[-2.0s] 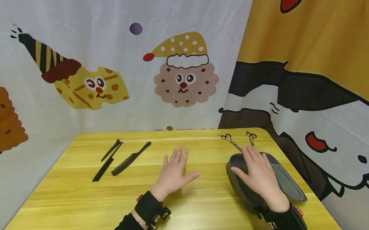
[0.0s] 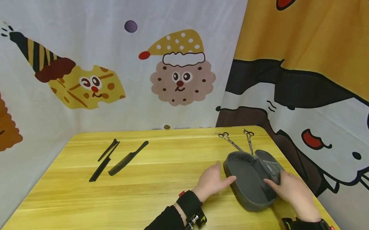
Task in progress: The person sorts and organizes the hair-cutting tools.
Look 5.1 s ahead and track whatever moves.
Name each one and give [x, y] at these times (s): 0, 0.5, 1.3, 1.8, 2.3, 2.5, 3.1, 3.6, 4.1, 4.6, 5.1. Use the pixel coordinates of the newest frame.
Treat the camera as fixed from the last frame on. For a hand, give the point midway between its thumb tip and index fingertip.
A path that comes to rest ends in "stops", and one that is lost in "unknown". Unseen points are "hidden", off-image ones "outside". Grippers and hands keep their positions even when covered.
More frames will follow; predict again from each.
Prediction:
gray zippered tool case: [254, 179] [255, 179] [255, 179] [256, 179] [256, 179] [256, 179] [256, 179] [256, 179] [248, 165] [227, 159] [203, 157]
left hand: [228, 169] [229, 162] [231, 164] [231, 165] [230, 166] [230, 166] [230, 167] [227, 167] [217, 161] [198, 157] [175, 161]
right hand: [274, 180] [275, 181] [276, 182] [281, 184] [280, 192] [279, 192] [274, 201] [278, 200] [272, 180] [250, 164] [225, 156]

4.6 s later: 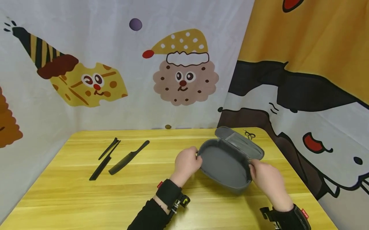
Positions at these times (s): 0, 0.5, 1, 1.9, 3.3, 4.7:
gray zippered tool case: [229, 160] [205, 158] [191, 160] [183, 161] stops
left hand: [200, 157] [176, 161] [163, 164] [158, 169] [158, 169] [163, 154]
right hand: [252, 166] [227, 157] [211, 155] [201, 154] [202, 157] [211, 151]

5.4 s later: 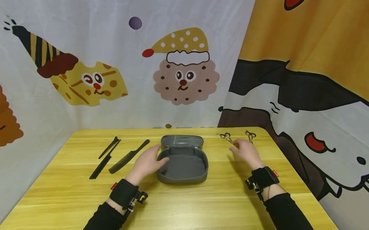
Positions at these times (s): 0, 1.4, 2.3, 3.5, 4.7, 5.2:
silver thinning scissors: [231, 141] [232, 141] [231, 141] [233, 142] [221, 128] [204, 126]
left hand: [166, 152] [171, 151] [172, 153] [171, 154] [173, 145] [177, 140]
right hand: [233, 146] [236, 147] [236, 146] [236, 148] [226, 132] [214, 130]

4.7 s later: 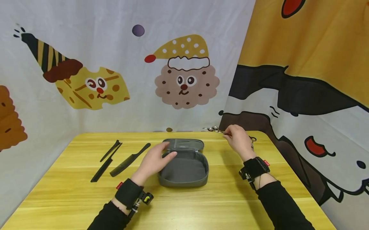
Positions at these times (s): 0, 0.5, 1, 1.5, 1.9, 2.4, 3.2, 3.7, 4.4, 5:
silver thinning scissors: [221, 132] [204, 129] [198, 131] [193, 137] [192, 141] [191, 143] [185, 139] [179, 140] [170, 141] [166, 143]
left hand: [174, 148] [177, 143] [180, 136] [182, 139] [181, 141] [180, 143] [173, 142] [166, 143] [157, 143] [153, 145]
right hand: [226, 136] [214, 133] [206, 133] [202, 136] [201, 138] [198, 141] [197, 140] [202, 137] [207, 135] [208, 140]

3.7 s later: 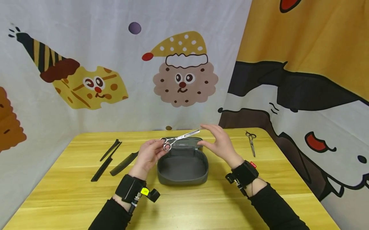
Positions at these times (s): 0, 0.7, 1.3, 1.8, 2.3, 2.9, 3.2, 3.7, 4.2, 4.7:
silver thinning scissors: [178, 139] [169, 139] [165, 141] [161, 142] [159, 143] [158, 145] [156, 145] [156, 145] stops
left hand: [165, 141] [156, 142] [152, 144] [149, 144] [146, 144] [144, 146] [144, 146] [142, 147] stops
right hand: [201, 135] [206, 133] [207, 138] [206, 139] [205, 141] [203, 143] stops

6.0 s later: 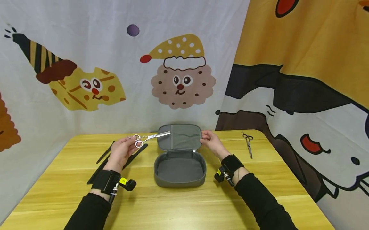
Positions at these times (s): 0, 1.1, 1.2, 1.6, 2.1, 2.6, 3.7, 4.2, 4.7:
silver thinning scissors: [150, 137] [151, 135] [151, 135] [151, 135] [154, 134] [158, 135] [163, 134] stops
left hand: [137, 138] [138, 135] [138, 135] [138, 135] [140, 134] [143, 135] [148, 133] [150, 133] [151, 131]

